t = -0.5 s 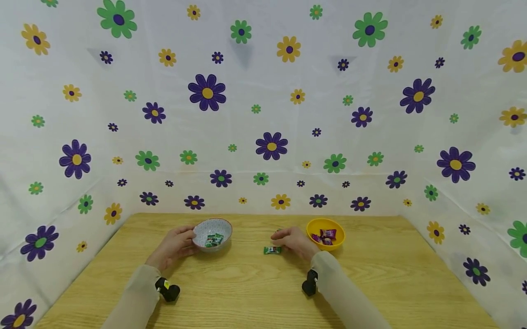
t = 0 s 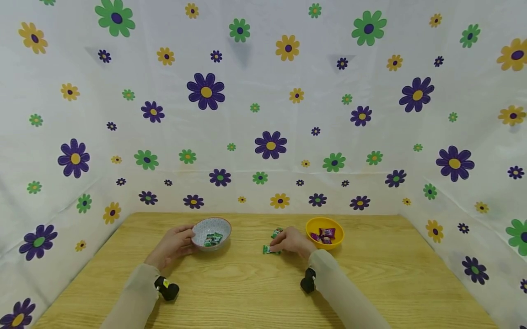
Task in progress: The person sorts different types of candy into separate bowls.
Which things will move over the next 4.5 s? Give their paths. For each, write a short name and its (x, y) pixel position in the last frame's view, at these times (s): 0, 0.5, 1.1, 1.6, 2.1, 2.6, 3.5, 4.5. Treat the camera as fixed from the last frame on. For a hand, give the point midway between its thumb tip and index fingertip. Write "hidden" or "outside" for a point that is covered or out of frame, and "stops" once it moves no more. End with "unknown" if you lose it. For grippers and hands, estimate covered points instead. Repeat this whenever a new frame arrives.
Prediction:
green wrapped candy: (270, 249) (271, 250) (268, 246) (259, 245) (246, 242) (234, 232) (222, 234) (215, 236)
right hand: (262, 241) (262, 244) (261, 240) (251, 239) (241, 236) (229, 226) (218, 227) (221, 228)

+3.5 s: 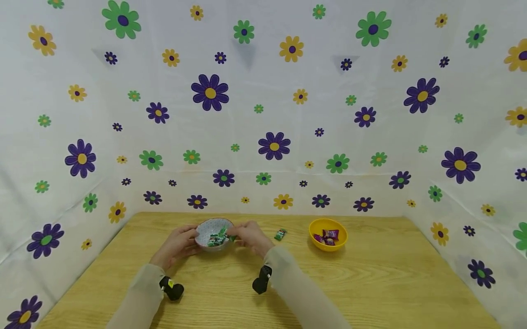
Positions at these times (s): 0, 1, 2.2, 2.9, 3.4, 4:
right hand: (221, 227) (225, 229) (270, 221) (271, 228) (269, 229) (268, 233)

